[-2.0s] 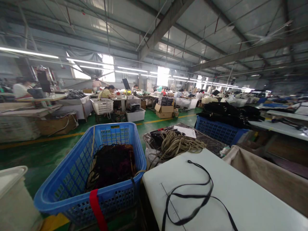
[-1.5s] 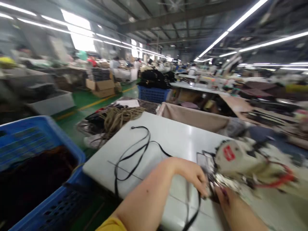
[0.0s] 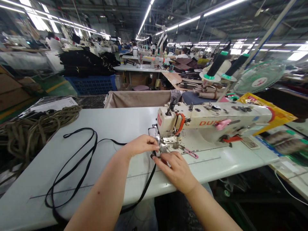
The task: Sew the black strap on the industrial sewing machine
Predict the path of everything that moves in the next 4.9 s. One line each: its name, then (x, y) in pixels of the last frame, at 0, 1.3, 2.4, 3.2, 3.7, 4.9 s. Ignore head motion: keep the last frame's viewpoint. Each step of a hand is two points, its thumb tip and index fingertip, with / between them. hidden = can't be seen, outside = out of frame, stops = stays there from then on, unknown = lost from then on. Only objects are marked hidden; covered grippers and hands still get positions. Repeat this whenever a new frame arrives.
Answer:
long black strap: (154, 160) (158, 151) (160, 147) (161, 146) (161, 148) (162, 151)
left hand: (160, 149)/(157, 151) (156, 143)/(155, 144) (158, 133)/(159, 131) unknown
right hand: (164, 162)/(154, 159) (171, 168)/(163, 162) (169, 158)/(163, 152) (169, 157)/(164, 152) (170, 159)/(165, 156) (171, 162)/(166, 158)

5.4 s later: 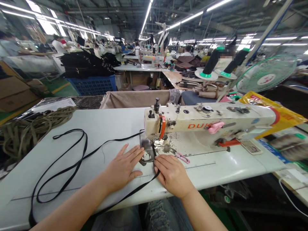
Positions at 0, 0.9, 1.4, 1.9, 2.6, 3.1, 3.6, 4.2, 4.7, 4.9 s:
long black strap: (154, 152) (153, 149) (153, 147) (152, 147) (153, 147) (153, 148) (154, 150) (142, 142) (124, 153) (124, 163)
left hand: (142, 171)/(145, 153) (139, 154)/(144, 149) (142, 132)/(143, 125) (144, 123)/(146, 125) (136, 126)/(136, 127) (127, 124)/(125, 124) (111, 128)/(110, 130) (87, 152)/(87, 153) (69, 189)/(71, 187) (76, 211)/(80, 209)
right hand: (157, 167)/(152, 163) (157, 163)/(151, 153) (156, 159)/(151, 152) (155, 158)/(150, 157) (153, 165)/(149, 160) stops

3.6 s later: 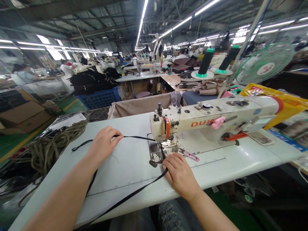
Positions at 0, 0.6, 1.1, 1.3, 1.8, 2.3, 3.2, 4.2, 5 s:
long black strap: (162, 151) (150, 145) (136, 157) (137, 166) (146, 177) (146, 180) (150, 175) (157, 184) (154, 183)
pink thread snips: (192, 156) (192, 156) (192, 156) (192, 156) (188, 155) (187, 163) (163, 210) (171, 228) (171, 229)
left hand: (122, 135)/(121, 137) (104, 158)/(104, 159) (94, 191)/(95, 189) (102, 210)/(104, 209) (129, 230)/outside (135, 211)/(136, 206) (144, 199)/(143, 201) (150, 202)/(151, 204) (154, 204)/(152, 211)
right hand: (165, 165)/(161, 164) (165, 165)/(161, 164) (164, 165)/(160, 163) (165, 165)/(160, 162) (186, 156)/(186, 148) (191, 165)/(188, 166) (156, 212)/(158, 217) (157, 229)/outside (159, 228)/outside

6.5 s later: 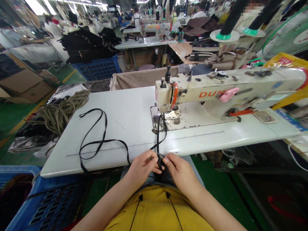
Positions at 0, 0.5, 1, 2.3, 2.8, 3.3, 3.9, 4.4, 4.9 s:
left hand: (162, 157)/(158, 162) (159, 156)/(155, 162) (158, 156)/(154, 161) (158, 155)/(153, 161) (159, 156)/(156, 158) (157, 154)/(156, 156) (158, 154)/(156, 157) (159, 168)/(152, 154) (155, 163)/(158, 164)

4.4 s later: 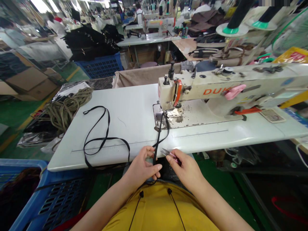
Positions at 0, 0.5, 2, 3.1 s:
long black strap: (157, 144) (156, 145) (159, 145) (168, 125)
pink thread snips: (170, 155) (167, 156) (168, 153) (198, 127)
left hand: (161, 165)/(154, 152) (158, 161)/(160, 161) (161, 163)/(160, 154) (104, 122)/(96, 110)
right hand: (168, 156)/(172, 162) (166, 158)/(169, 163) (169, 155)/(170, 158) (197, 131)/(200, 122)

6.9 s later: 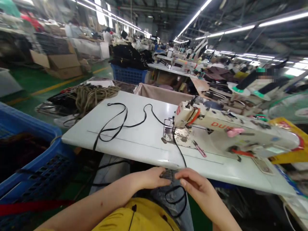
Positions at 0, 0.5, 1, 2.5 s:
long black strap: (176, 144) (181, 150) (178, 150) (172, 140)
left hand: (170, 185)/(169, 178) (197, 178)/(192, 183) (188, 181)/(180, 189) (159, 117)/(158, 118)
right hand: (181, 178)/(175, 179) (199, 165)/(195, 162) (174, 143)/(172, 138) (175, 145)/(172, 141)

